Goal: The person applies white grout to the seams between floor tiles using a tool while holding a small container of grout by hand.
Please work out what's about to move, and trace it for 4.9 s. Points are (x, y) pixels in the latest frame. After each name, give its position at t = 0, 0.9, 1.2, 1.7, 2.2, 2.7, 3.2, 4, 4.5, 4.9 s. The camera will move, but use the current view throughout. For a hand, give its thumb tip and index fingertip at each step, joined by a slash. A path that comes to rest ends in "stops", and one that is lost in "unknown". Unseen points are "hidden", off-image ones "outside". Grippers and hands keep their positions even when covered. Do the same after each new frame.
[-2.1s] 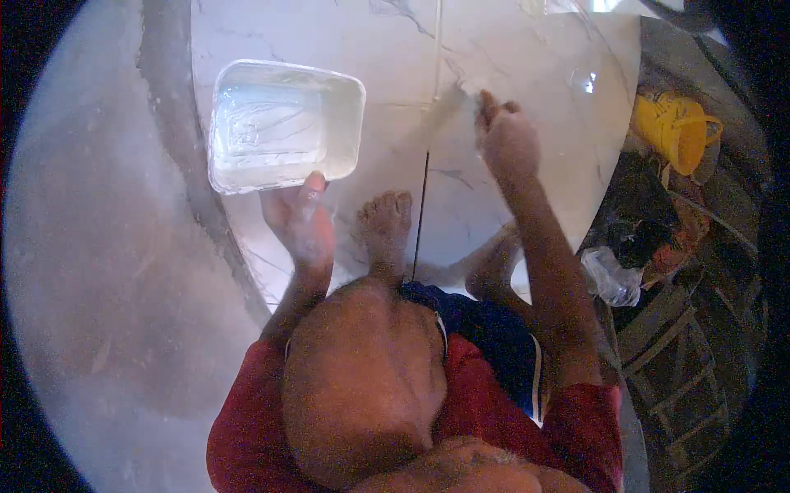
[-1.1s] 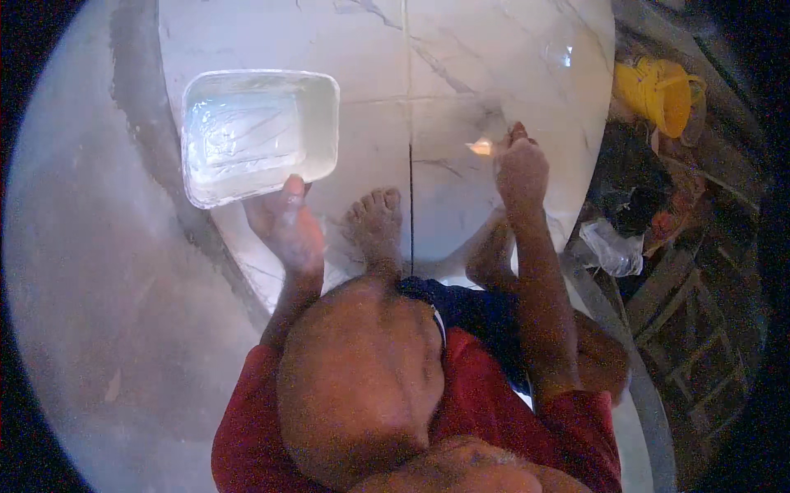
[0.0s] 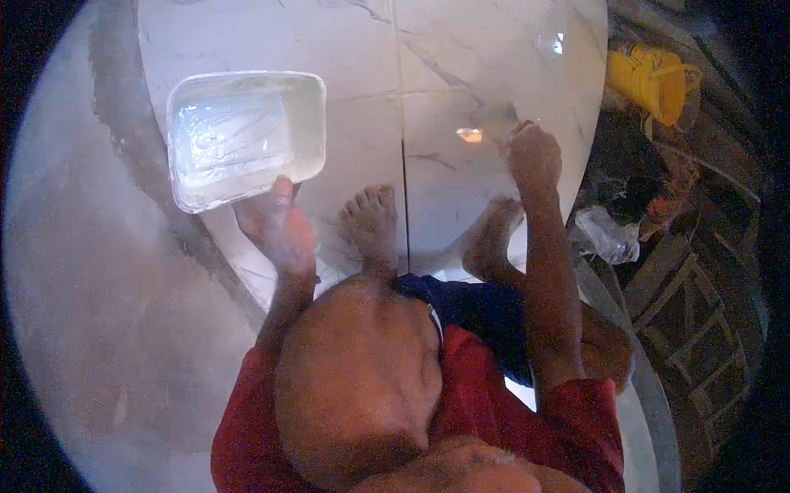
small putty knife: (522, 122) (530, 132) (449, 134) (400, 142) (422, 131) (417, 133) (407, 158) (405, 144) (408, 159) (413, 179)
left hand: (285, 183)/(236, 162) (269, 192)/(227, 172) (273, 192)/(231, 168) (272, 190)/(227, 171) (282, 189)/(230, 167) (283, 188)/(234, 163) (283, 186)/(233, 164) (281, 188)/(232, 166) stops
right hand: (512, 135)/(518, 141) (512, 136)/(519, 140) (441, 149)/(450, 148) (406, 171)/(413, 159) (422, 166)/(422, 146) (419, 166)/(420, 142) (417, 170)/(427, 171) (418, 171)/(406, 145) (419, 183)/(414, 161) (425, 205)/(418, 178)

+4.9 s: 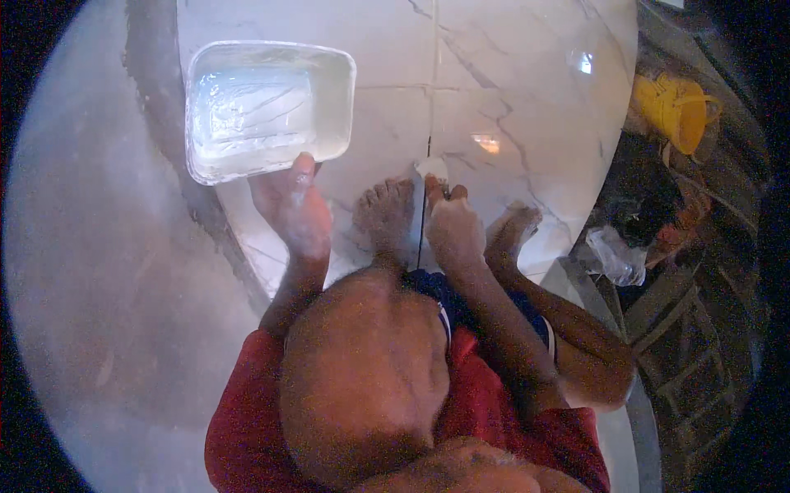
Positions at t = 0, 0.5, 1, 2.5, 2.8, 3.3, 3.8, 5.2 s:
white rectangular plastic grout tub: (269, 108) (263, 108) (262, 108) (255, 140) (257, 138) (260, 142) (256, 162) (256, 162)
small putty knife: (433, 174) (431, 147) (456, 147) (376, 63) (417, 62) (459, 69) (279, 63) (287, 40)
left hand: (311, 162)/(260, 132) (309, 158)/(258, 130) (303, 155)/(251, 128) (289, 177)/(256, 161) (290, 178)/(254, 159) (294, 180)/(263, 166) (289, 189)/(258, 183) (294, 187)/(263, 178)
right hand: (442, 200)/(439, 174) (464, 177)/(438, 150) (476, 173)/(452, 149) (401, 81)/(390, 63) (446, 80)/(429, 62) (475, 84)/(462, 67) (301, 69)/(294, 64) (299, 56)/(297, 49)

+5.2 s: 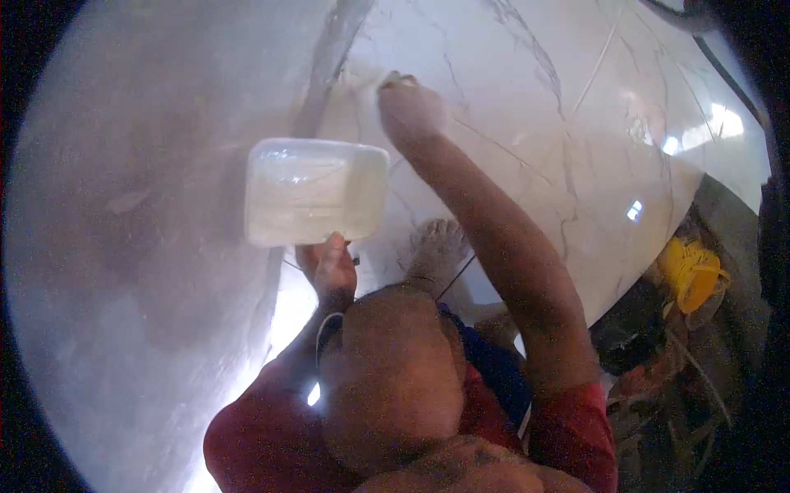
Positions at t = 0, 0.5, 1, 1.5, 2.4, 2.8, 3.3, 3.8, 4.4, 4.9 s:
white rectangular plastic grout tub: (315, 192) (324, 182) (332, 184) (331, 182) (353, 181) (337, 193) (332, 211) (334, 211) (334, 208) (327, 208)
small putty knife: (393, 84) (495, 157) (531, 180) (488, 147) (391, 94) (375, 83) (373, 65) (360, 61) (423, 95) (416, 94)
left hand: (341, 236)/(314, 209) (343, 229)/(315, 200) (348, 227)/(337, 207) (344, 232)/(318, 206) (360, 224)/(347, 203) (354, 236)/(336, 215) (354, 249)/(335, 233) (356, 249)/(337, 234) (353, 250)/(336, 231) (345, 249)/(325, 227)
right hand: (397, 106)/(398, 96) (500, 180)/(502, 170) (532, 192)/(537, 188) (496, 162)/(498, 154) (401, 102)/(410, 102) (391, 96)/(395, 88) (382, 76)/(402, 75) (370, 70)/(385, 69) (433, 109)/(439, 100) (429, 108)/(435, 102)

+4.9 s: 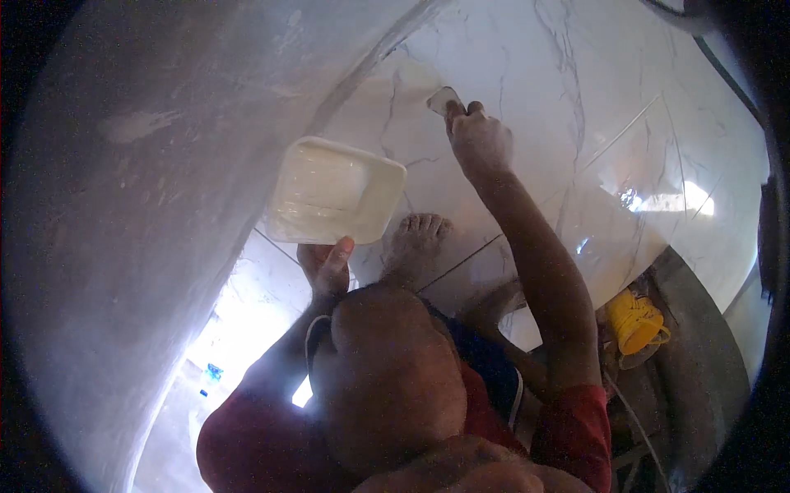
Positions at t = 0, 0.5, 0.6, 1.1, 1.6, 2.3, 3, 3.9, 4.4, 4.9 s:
small putty knife: (449, 106) (509, 172) (482, 140) (503, 174) (502, 172) (477, 139) (482, 145) (495, 187) (485, 175) (473, 170)
left hand: (347, 240)/(325, 210) (350, 239)/(325, 211) (350, 239)/(324, 209) (347, 238)/(320, 209) (342, 238)/(320, 213) (333, 236)/(318, 212) (336, 241)/(318, 212) (328, 234)/(321, 220) (325, 230)/(315, 209) (332, 235)/(317, 206)
right hand: (458, 123)/(463, 120) (510, 187)/(512, 173) (490, 163)/(491, 148) (505, 192)/(505, 172) (499, 185)/(503, 176) (494, 162)/(485, 145) (490, 164)/(489, 155) (486, 206)/(498, 195) (476, 201)/(489, 183) (461, 199)/(476, 168)

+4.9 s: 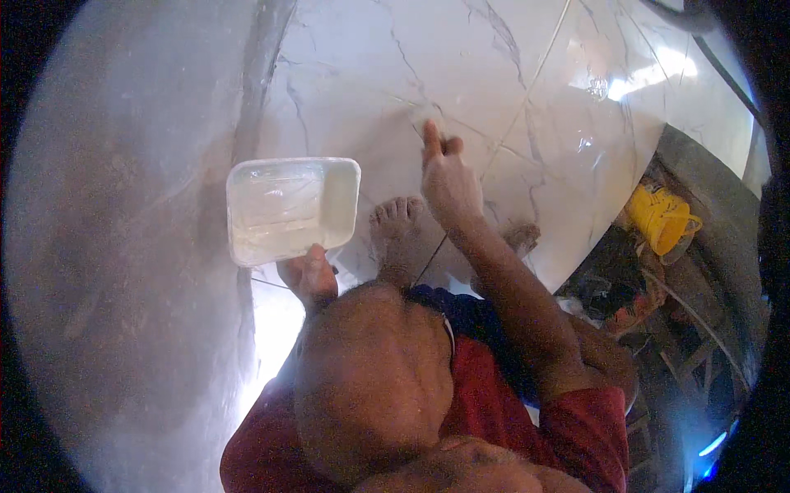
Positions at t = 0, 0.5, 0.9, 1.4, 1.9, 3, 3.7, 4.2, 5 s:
white rectangular plastic grout tub: (293, 210) (290, 211) (279, 213) (284, 211) (291, 210) (288, 213) (295, 200) (313, 174) (326, 154)
small putty knife: (431, 127) (434, 136) (455, 131) (505, 153) (414, 105) (471, 132) (504, 175) (483, 202) (493, 173)
left hand: (315, 250)/(292, 228) (311, 250)/(297, 235) (308, 249)/(290, 230) (309, 250)/(285, 228) (316, 253)/(291, 233) (312, 251)/(288, 233) (315, 241)/(300, 222) (331, 221)/(309, 197) (342, 205)/(302, 171)
right hand: (432, 161)/(433, 124) (447, 166)/(436, 143) (476, 158)/(465, 140) (519, 177)/(510, 158) (445, 122)/(419, 102) (491, 158)/(473, 132) (508, 202)/(510, 173) (484, 224)/(492, 199) (492, 196)/(495, 180)

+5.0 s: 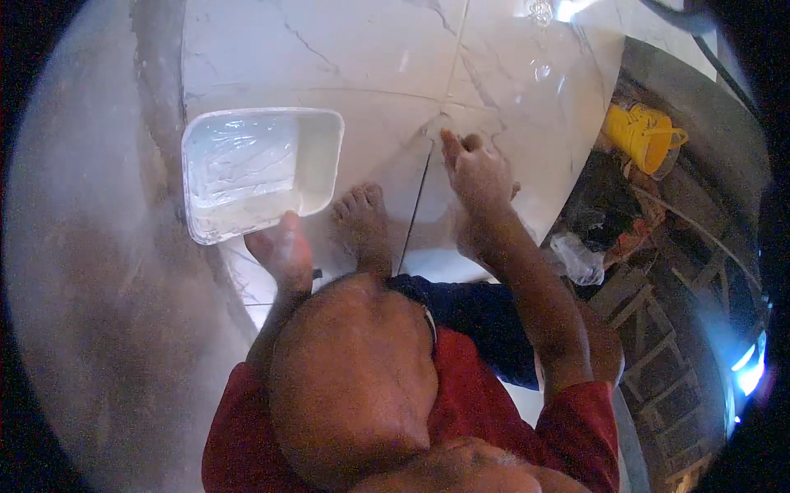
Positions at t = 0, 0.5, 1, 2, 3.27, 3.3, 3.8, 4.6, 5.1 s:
small putty knife: (444, 132) (440, 139) (464, 116) (423, 197) (436, 175) (441, 178) (449, 135) (445, 165) (441, 163)
left hand: (291, 216)/(245, 195) (294, 219)/(252, 202) (301, 218)/(267, 200) (299, 220)/(269, 199) (298, 221)/(261, 203) stops
right hand: (449, 156)/(448, 138) (447, 169)/(446, 147) (463, 136)/(471, 132) (423, 220)/(432, 196) (465, 221)/(435, 172) (470, 223)/(440, 176) (462, 173)/(451, 136) (460, 202)/(449, 164) (457, 199)/(447, 165)

